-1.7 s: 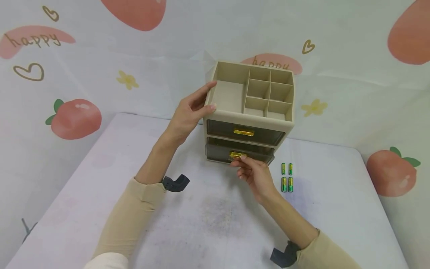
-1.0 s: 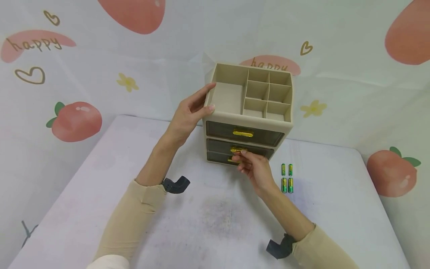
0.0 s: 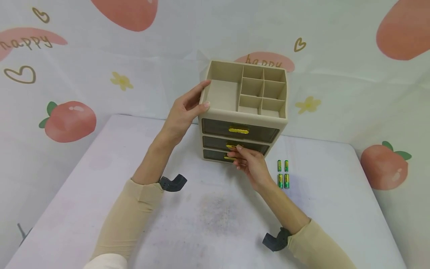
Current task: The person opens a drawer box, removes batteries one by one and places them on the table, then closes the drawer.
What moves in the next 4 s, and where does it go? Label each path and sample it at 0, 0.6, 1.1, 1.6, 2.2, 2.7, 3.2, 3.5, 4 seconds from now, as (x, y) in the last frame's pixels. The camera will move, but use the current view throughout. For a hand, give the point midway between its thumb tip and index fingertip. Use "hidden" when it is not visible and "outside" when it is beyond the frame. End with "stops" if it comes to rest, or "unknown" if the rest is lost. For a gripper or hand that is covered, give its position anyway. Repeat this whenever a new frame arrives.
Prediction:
right hand: (231, 149) (227, 157) (226, 162) (228, 161) (228, 160) (228, 160) (227, 164) (227, 167) (227, 173)

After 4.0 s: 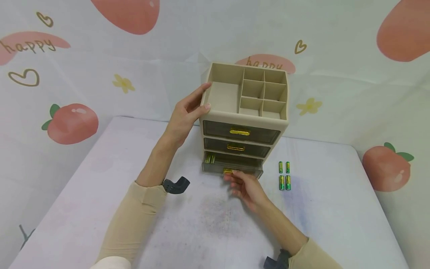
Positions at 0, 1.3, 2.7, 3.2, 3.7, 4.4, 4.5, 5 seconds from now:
translucent drawer with gold handle: (232, 165) (232, 173) (232, 178) stops
right hand: (228, 174) (226, 188) (226, 198) (223, 206) (222, 209) (223, 195) (223, 192) (220, 180)

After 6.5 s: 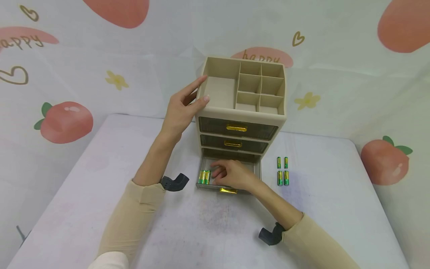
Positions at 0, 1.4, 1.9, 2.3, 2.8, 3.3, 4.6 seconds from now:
green and gold battery: (208, 176) (209, 174) (209, 173) (209, 172) (210, 171) (216, 168) (243, 169)
right hand: (210, 176) (206, 177) (205, 175) (205, 175) (206, 172) (212, 171) (241, 173)

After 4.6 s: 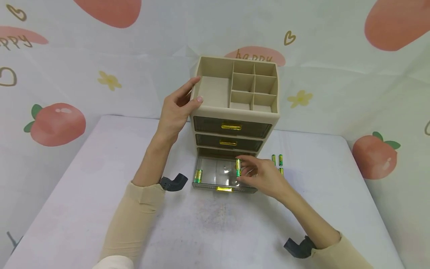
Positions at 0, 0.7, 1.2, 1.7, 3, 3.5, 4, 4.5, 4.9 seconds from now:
green and gold battery: (238, 167) (258, 176) (266, 180) (271, 189) (277, 194) stops
right hand: (236, 171) (258, 178) (265, 183) (270, 191) (276, 197) (276, 196) (275, 197) (277, 196) (279, 194)

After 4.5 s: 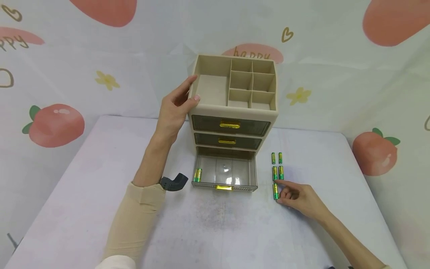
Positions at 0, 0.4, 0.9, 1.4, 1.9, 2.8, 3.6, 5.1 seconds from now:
right hand: (276, 194) (278, 192) (272, 183) (263, 177) (247, 173) (224, 172) (208, 173) (198, 176)

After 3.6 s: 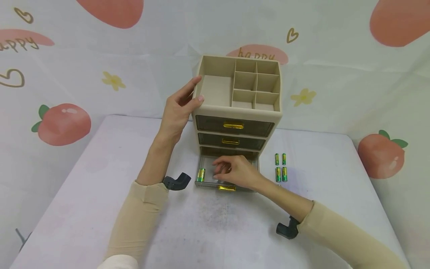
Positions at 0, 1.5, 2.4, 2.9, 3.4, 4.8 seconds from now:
green and gold battery: (202, 175) (202, 175) (202, 173) (202, 171) (202, 171) (209, 167)
right hand: (212, 173) (202, 176) (200, 176) (200, 173) (199, 175) (206, 170)

